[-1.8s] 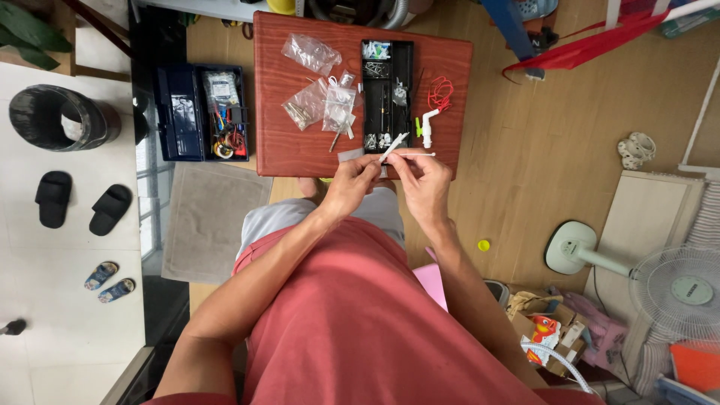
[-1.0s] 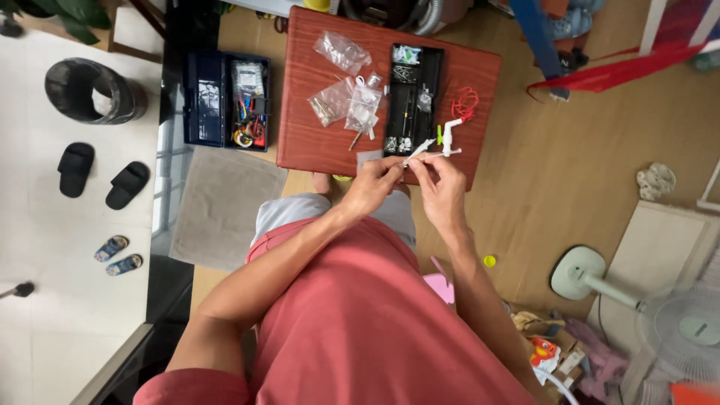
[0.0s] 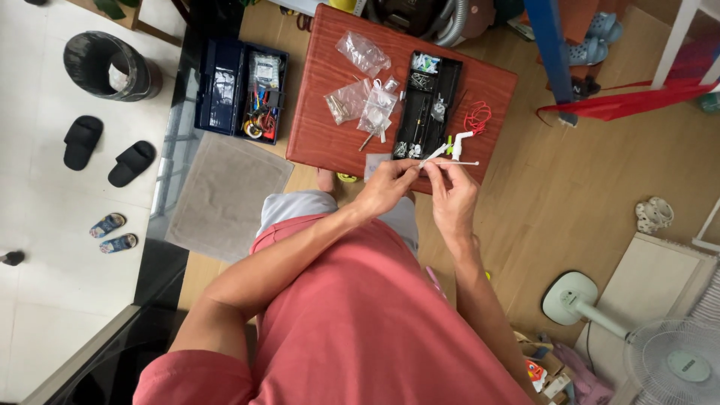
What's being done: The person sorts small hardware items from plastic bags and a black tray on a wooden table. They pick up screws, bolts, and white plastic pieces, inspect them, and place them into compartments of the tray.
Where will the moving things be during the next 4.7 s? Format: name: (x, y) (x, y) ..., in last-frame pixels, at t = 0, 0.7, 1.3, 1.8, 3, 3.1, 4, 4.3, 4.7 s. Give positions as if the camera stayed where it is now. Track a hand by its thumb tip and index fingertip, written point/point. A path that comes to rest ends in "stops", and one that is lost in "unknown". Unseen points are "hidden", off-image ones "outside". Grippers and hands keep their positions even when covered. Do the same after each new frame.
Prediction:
narrow clear plastic sleeve: (433, 155) (432, 155) (432, 153) (435, 154) (432, 166) (433, 167) (435, 174) stops
thin metal rod: (459, 163) (461, 155) (458, 148) (464, 146) (448, 160) (449, 158) (454, 160) stops
left hand: (417, 169)/(426, 165) (418, 171)/(428, 172) (418, 169)/(427, 175) (417, 169)/(429, 172) (418, 179)/(428, 175) (419, 181)/(430, 174) (422, 184)/(435, 170) stops
right hand: (429, 165)/(430, 162) (430, 162)/(427, 163) (424, 162)/(422, 160) (433, 161)/(430, 161) (432, 171)/(425, 172) (430, 173)/(424, 174) (444, 170)/(437, 175) stops

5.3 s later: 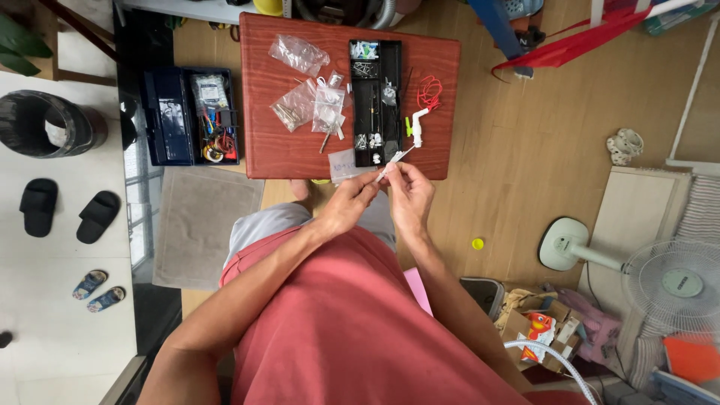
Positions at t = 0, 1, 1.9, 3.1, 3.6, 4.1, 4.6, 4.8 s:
narrow clear plastic sleeve: (388, 168) (386, 169) (400, 168) (378, 202) (390, 183) stops
left hand: (376, 185)/(386, 170) (372, 181)/(379, 170) (379, 188)/(376, 167) (384, 188)/(388, 189) (387, 187)/(388, 187) (387, 186)/(391, 189) stops

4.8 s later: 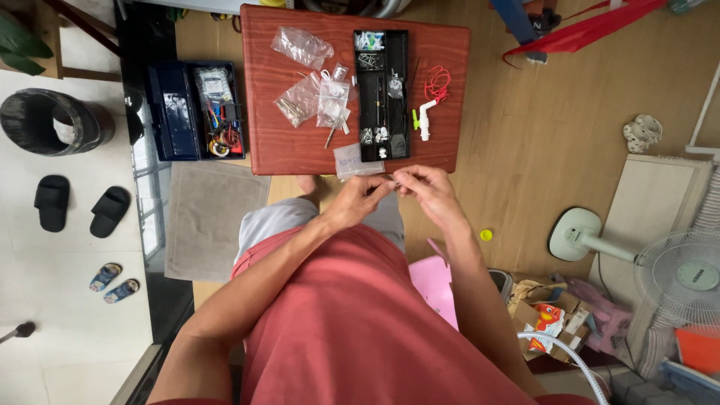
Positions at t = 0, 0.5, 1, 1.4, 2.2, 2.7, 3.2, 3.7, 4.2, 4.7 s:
right hand: (403, 175)/(395, 175) (413, 184)/(408, 180) (408, 184)/(403, 185) (406, 185)/(402, 186) (408, 184)/(404, 188) (406, 184)/(400, 187) (400, 187)/(395, 190) (403, 183)/(398, 185) (396, 184)/(392, 185) (401, 181)/(397, 180)

